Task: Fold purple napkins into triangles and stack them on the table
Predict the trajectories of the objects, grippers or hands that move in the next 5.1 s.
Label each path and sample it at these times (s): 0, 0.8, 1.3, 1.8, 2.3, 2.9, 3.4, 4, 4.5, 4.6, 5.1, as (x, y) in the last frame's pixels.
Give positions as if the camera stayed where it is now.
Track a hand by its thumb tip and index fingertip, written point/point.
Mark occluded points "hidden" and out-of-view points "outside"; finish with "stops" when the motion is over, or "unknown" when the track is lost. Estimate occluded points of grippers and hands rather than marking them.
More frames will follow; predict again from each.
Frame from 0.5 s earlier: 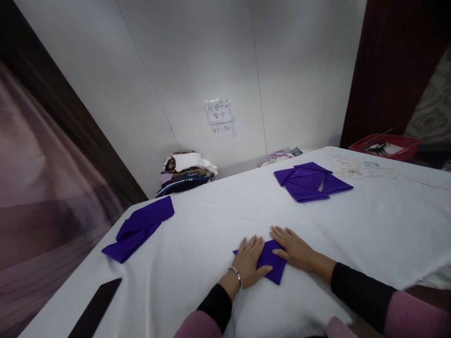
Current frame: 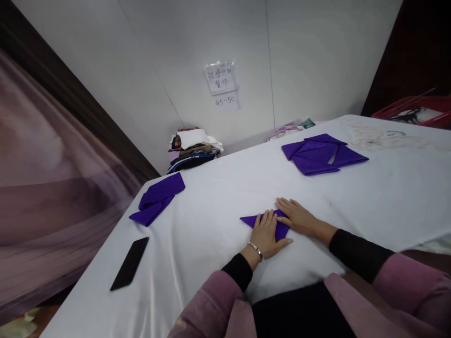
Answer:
purple cloth napkin: (273, 224) (275, 222) (274, 226) (274, 226) (275, 225) (276, 215) (268, 213) (266, 215) stops
left hand: (292, 241)/(278, 214) (294, 245)/(280, 215) (253, 221)/(252, 213) (245, 216)/(245, 220) (272, 245)/(280, 226) (266, 216)/(269, 214) (259, 213)/(255, 204) (288, 229)/(283, 210) (287, 228)/(284, 210) (285, 228)/(281, 210) (266, 232)/(262, 212)
right hand: (278, 220)/(273, 204) (287, 230)/(280, 208) (291, 231)/(281, 209) (291, 230)/(281, 210) (293, 234)/(281, 211) (295, 222)/(284, 212) (289, 215)/(292, 217) (292, 206)/(294, 216) (293, 215)/(294, 214) (292, 215)/(293, 214) (293, 221)/(289, 216)

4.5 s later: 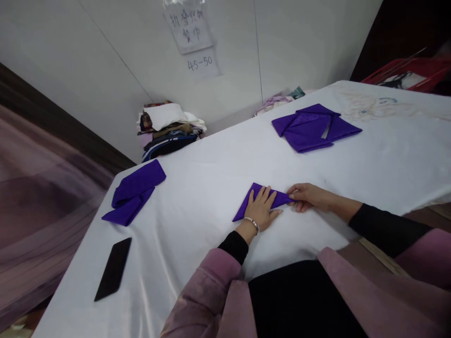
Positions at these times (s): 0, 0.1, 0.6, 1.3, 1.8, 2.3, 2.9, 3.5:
left hand: (282, 211)/(278, 193) (280, 211)/(275, 192) (261, 216)/(255, 196) (253, 199)/(257, 187) (262, 204)/(257, 187) (263, 205)/(258, 188) (262, 204)/(257, 187) (261, 203)/(255, 185)
right hand: (287, 197)/(288, 196) (287, 197)/(287, 196) (287, 203)/(282, 198) (290, 204)/(292, 205) (277, 199)/(272, 194) (263, 219)/(256, 191) (275, 209)/(267, 192) (266, 199)/(267, 195)

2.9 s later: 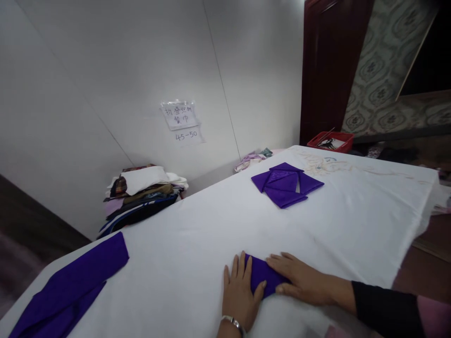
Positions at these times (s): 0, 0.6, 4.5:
purple cloth napkin: (260, 277) (262, 278) (309, 178)
left hand: (260, 282)/(250, 256) (259, 281)/(247, 254) (261, 263)/(261, 257)
right hand: (278, 293)/(264, 264) (264, 276)/(264, 267) (318, 177)/(320, 173)

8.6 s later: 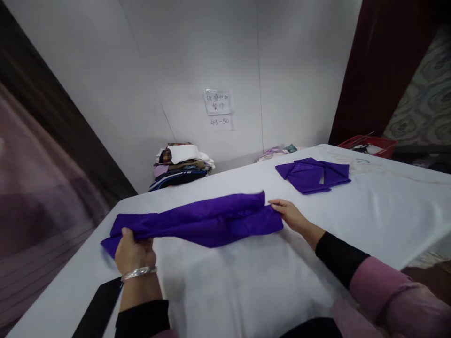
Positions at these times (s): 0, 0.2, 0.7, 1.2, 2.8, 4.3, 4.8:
purple cloth napkin: (208, 222) (209, 203) (239, 229) (231, 233) (214, 229) (243, 230) (250, 229)
left hand: (123, 228)/(129, 226) (121, 228)/(127, 223) (168, 228)/(171, 222) (150, 227)/(155, 227) unknown
right hand: (271, 203)/(268, 201) (278, 181)/(277, 173) (287, 225)/(283, 221) (256, 252)/(246, 240) (270, 237)/(270, 239) (300, 225)/(292, 222) unknown

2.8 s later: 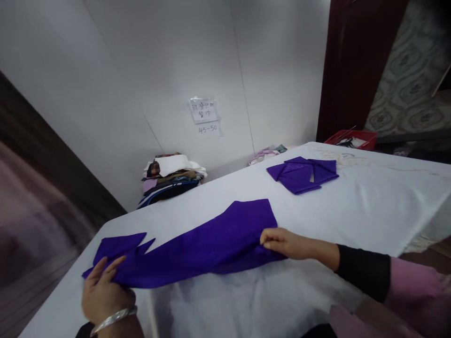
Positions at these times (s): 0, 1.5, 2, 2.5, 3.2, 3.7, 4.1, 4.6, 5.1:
purple cloth napkin: (204, 247) (239, 243) (247, 241) (242, 234) (232, 231) (242, 241) (240, 234) (240, 238) (243, 235)
right hand: (265, 247)/(265, 249) (296, 229)/(287, 226) unknown

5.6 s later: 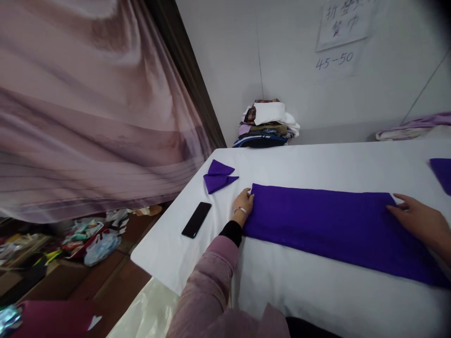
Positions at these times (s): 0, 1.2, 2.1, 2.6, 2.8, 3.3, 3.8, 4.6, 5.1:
purple cloth napkin: (321, 223) (305, 216) (297, 212) (297, 214) (298, 216) (308, 218) (308, 219) (319, 220) (314, 219)
left hand: (252, 195)/(251, 189) (296, 229)/(293, 213) (293, 226)/(291, 210) (240, 222)/(250, 215) (234, 217)/(237, 208) (278, 199)/(269, 187) unknown
right hand: (388, 205)/(390, 197) (341, 239)/(346, 218) (334, 233)/(338, 212) (368, 238)/(371, 217) (367, 240)/(372, 219) (314, 219)/(317, 198) (348, 197)/(353, 188) (361, 201)/(367, 190) (315, 208)/(320, 194)

